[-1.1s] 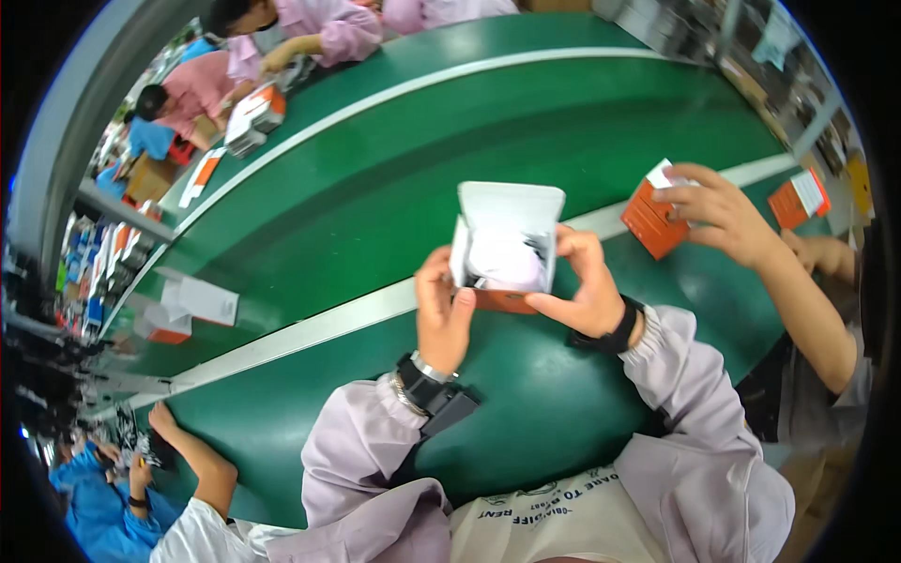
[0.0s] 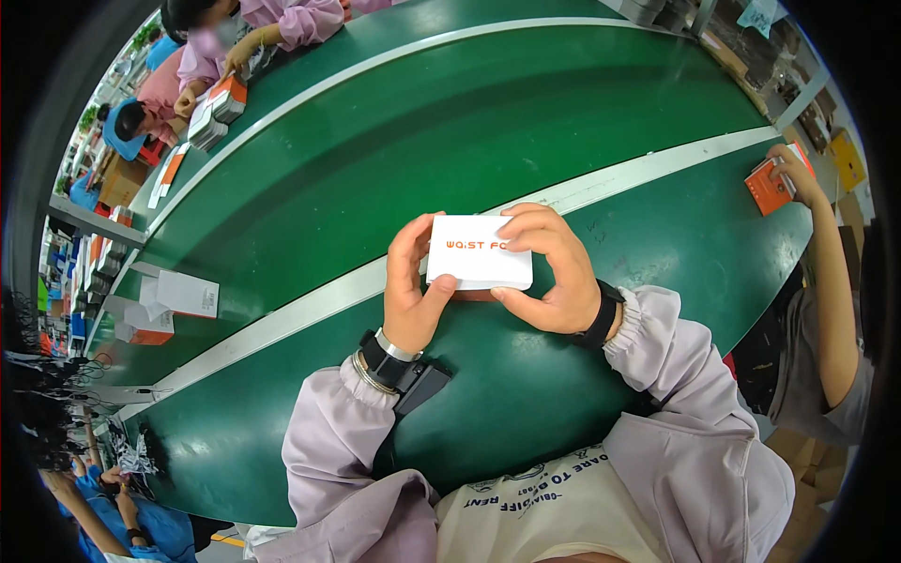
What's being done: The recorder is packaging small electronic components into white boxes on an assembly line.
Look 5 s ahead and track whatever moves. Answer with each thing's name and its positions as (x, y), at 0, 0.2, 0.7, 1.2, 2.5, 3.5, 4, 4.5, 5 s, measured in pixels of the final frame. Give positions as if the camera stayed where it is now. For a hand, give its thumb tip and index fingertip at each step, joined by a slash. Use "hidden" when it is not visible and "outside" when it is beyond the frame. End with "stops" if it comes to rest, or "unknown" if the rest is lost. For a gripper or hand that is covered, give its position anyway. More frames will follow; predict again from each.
white and orange waist fan box: (480, 256) (488, 272) (482, 272) (482, 278) (465, 303) (670, 189) stops
white and orange waist fan box: (184, 294) (184, 294) (184, 294) (184, 294) (184, 294) (310, 262) (448, 292) (449, 291) (464, 302)
left hand: (455, 278)/(426, 218) (450, 286)/(431, 233) (446, 300)/(457, 286) (450, 296)/(457, 287) (394, 279)/(392, 260) (363, 271)/(291, 253) (453, 289)/(412, 247) (440, 285)/(424, 256) (461, 315)/(441, 264)
right hand: (506, 286)/(516, 251) (516, 284)/(511, 257) (514, 296)/(491, 287) (509, 310)/(491, 289) (504, 333)/(498, 322) (477, 318)/(478, 267) (486, 284)/(512, 242) (478, 299)/(490, 267) (492, 321)/(537, 281)

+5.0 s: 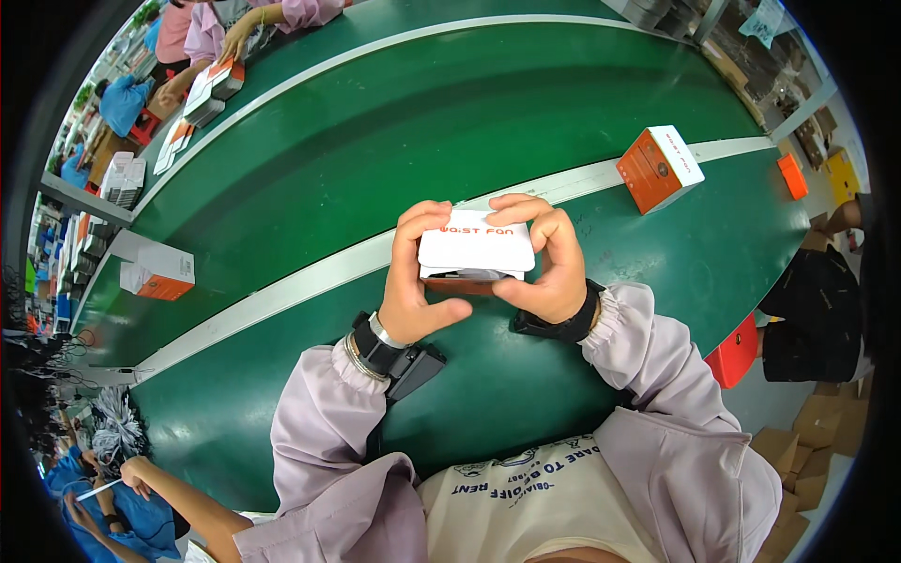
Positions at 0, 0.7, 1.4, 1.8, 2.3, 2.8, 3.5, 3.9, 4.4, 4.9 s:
white and orange waist fan box: (476, 251) (465, 259) (487, 253) (605, 174) (612, 170) stops
white and orange waist fan box: (158, 270) (158, 270) (158, 270) (171, 264) (291, 198) (503, 241) (508, 264) (506, 268) (513, 251) (584, 185)
left hand: (464, 276)/(447, 226) (452, 263)/(442, 228) (390, 236)/(372, 211) (184, 260)/(159, 294) (320, 234)/(264, 217) (480, 294)/(486, 254) (482, 300)/(455, 232) (472, 301)/(457, 245) (453, 284)/(441, 236) (432, 258)/(424, 227)
right hand: (495, 282)/(539, 245) (485, 288)/(490, 264) (517, 287)/(511, 264) (622, 201)/(635, 183) (519, 274)/(518, 253) (525, 288)/(532, 242) (535, 290)/(554, 263) (528, 295)/(522, 271) (538, 288)/(532, 264) (506, 268)/(506, 215)

